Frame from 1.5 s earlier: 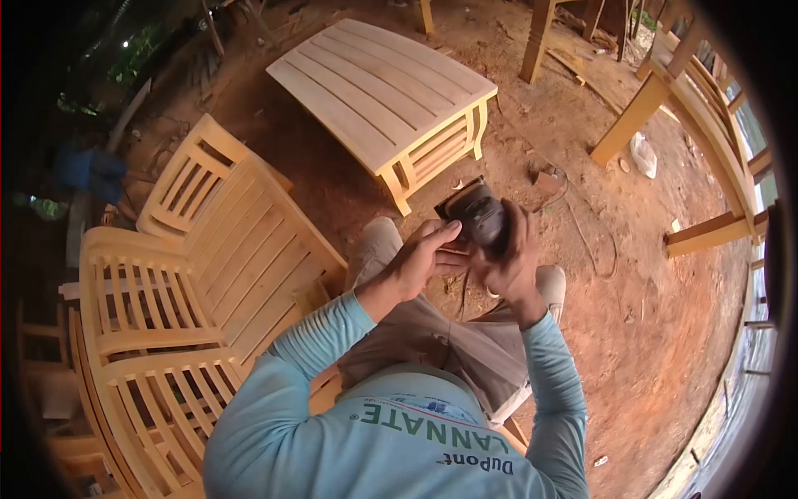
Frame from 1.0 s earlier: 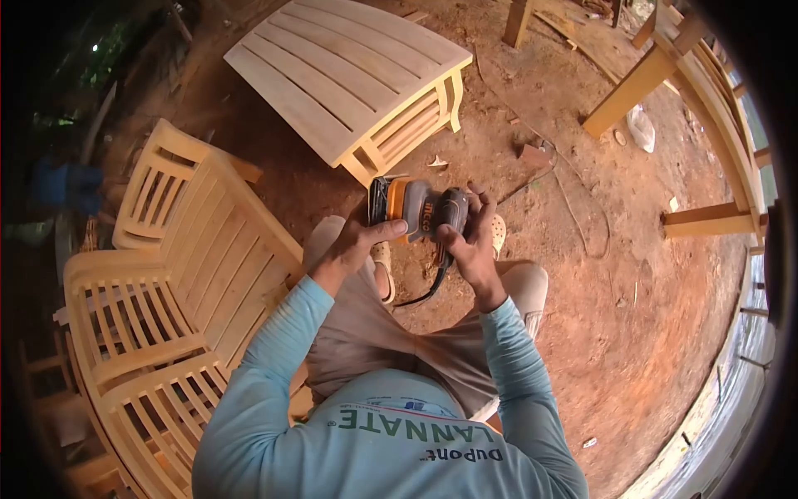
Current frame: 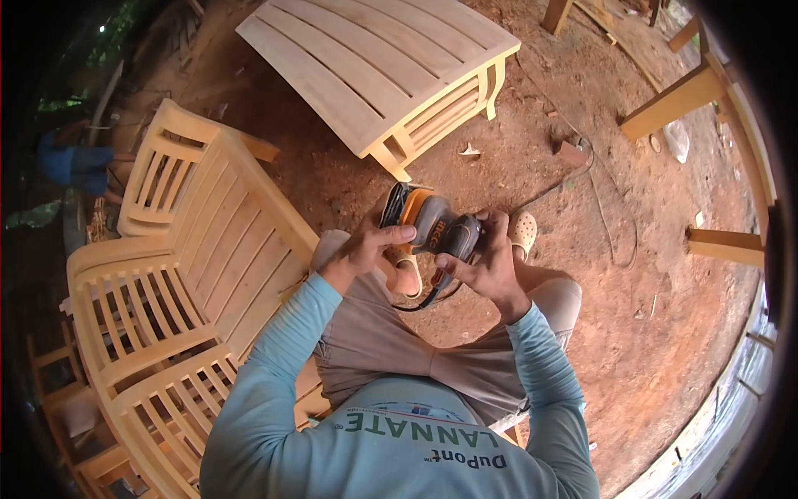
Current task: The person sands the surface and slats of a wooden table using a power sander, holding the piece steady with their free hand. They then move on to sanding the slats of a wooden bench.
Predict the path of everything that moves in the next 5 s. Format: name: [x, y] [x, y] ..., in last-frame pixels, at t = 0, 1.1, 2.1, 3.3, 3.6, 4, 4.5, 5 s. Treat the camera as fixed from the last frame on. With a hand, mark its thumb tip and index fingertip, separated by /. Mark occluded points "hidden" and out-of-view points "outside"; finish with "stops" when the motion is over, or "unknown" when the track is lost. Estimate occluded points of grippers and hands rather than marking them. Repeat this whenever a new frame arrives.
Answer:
orange and gray power sander: [433, 223] [377, 170] [377, 167] [422, 132] [478, 91] [523, 63] [478, 91] [383, 161]
left hand: [413, 233]/[426, 202] [357, 119]/[344, 86] [352, 119]/[335, 92] stops
right hand: [441, 258]/[477, 216] [382, 188]/[401, 178] [379, 183]/[403, 176] [426, 147]/[445, 144] [486, 103]/[494, 102] [533, 71]/[531, 72] [486, 101]/[488, 101] [385, 176]/[412, 168]

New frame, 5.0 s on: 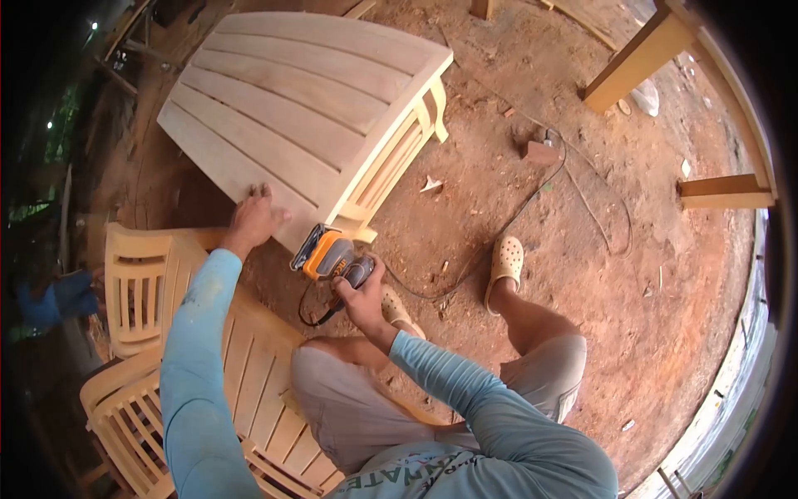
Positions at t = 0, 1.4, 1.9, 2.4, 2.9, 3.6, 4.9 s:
orange and gray power sander: [332, 257] [357, 212] [328, 230] [447, 64] [380, 140] [342, 205] [398, 160]
right hand: [338, 277]/[366, 252] [365, 234]/[391, 212] [341, 261]/[344, 215] [450, 68]/[463, 29] [374, 151]/[392, 104] [355, 236]/[351, 187] [410, 174]/[431, 159]

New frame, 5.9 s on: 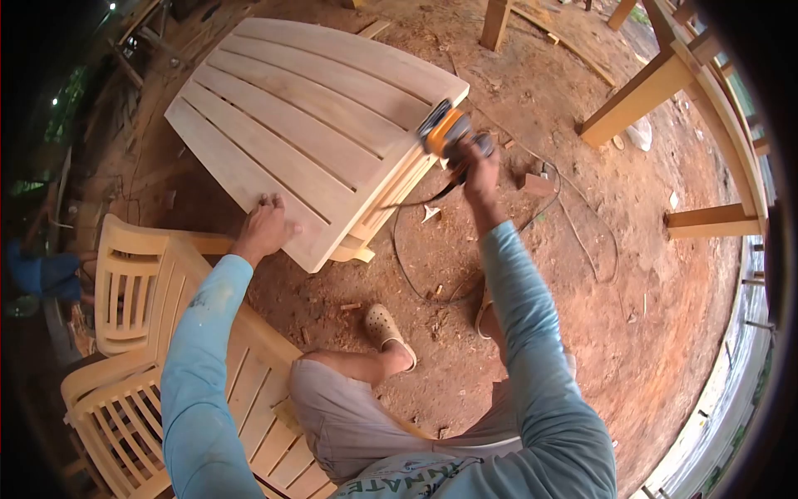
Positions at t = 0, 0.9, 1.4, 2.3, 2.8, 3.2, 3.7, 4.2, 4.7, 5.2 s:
orange and gray power sander: [451, 133] [353, 255] [376, 222] [298, 278] [232, 270] [195, 203] [250, 301] [254, 237] [221, 190] [269, 265]
left hand: [296, 228]/[273, 196] [252, 262]/[229, 249] [251, 323]/[227, 322] stops
right hand: [463, 141]/[475, 136] [361, 272]/[385, 254] [387, 238]/[403, 227] [307, 288]/[298, 245] [240, 273]/[214, 253] [192, 207]/[181, 191] [265, 308]/[229, 288] [257, 237]/[235, 199] [206, 194]/[205, 155] [271, 263]/[249, 222]

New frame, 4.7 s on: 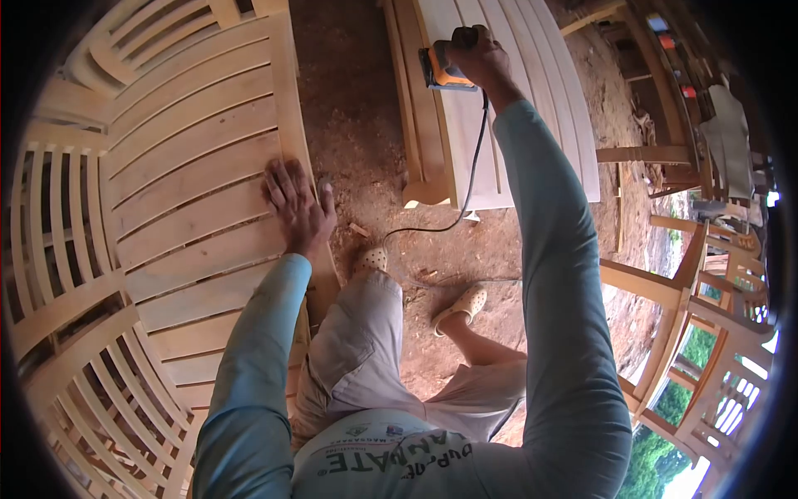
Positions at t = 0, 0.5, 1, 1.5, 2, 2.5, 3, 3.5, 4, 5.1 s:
orange and gray power sander: [451, 62] [470, 183] [499, 159] [528, 184] [581, 181] [570, 182] [566, 171] [572, 173] [576, 182] [552, 173]
right hand: [446, 50]/[475, 28] [476, 185]/[505, 144] [498, 157]/[528, 126] [531, 187]/[559, 156] [586, 176]/[602, 163] [576, 180]/[594, 162] [571, 170]/[589, 151] [577, 170]/[595, 155] [579, 179]/[597, 165] [557, 173]/[580, 152]

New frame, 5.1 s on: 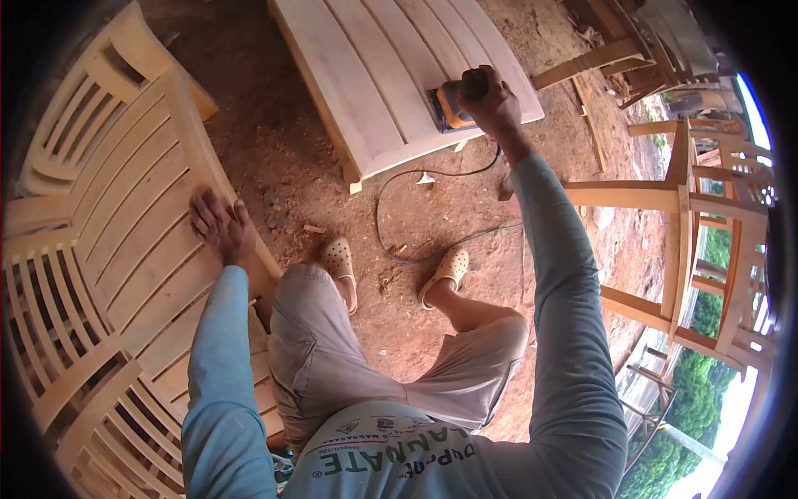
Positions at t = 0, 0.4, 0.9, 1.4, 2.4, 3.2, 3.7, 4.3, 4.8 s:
orange and gray power sander: [456, 101] [453, 100] [456, 99] [457, 99] [467, 101] [475, 101] [482, 102] [477, 101] [465, 104]
right hand: [460, 98]/[480, 67] [455, 93]/[477, 65] [460, 92]/[479, 63] [460, 92]/[481, 66] [469, 96]/[488, 68] [479, 95]/[499, 69] [486, 96]/[507, 70] [481, 98]/[503, 73] [469, 99]/[493, 72]

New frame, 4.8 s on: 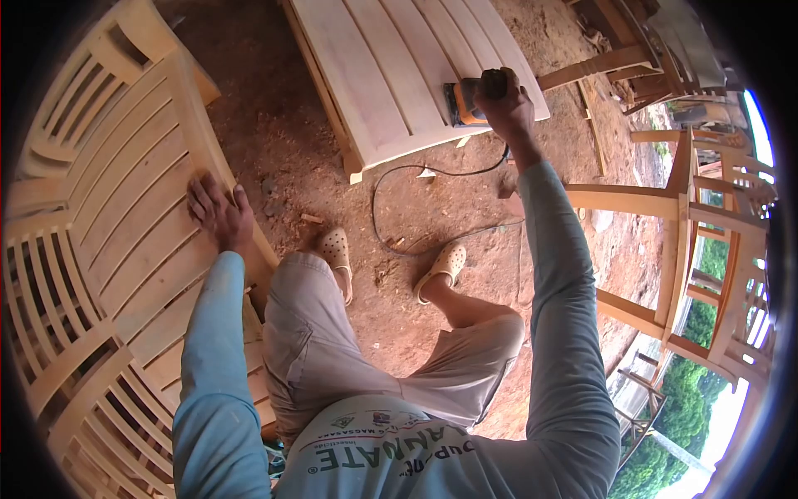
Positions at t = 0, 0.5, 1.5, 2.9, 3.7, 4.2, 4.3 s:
orange and gray power sander: [473, 99] [456, 97] [456, 100] [461, 97] [455, 97] [446, 98] [446, 108]
right hand: [477, 94]/[502, 69] [460, 93]/[486, 65] [459, 97]/[483, 67] [462, 93]/[485, 64] [456, 93]/[481, 67] [450, 94]/[474, 64] [452, 104]/[475, 71]

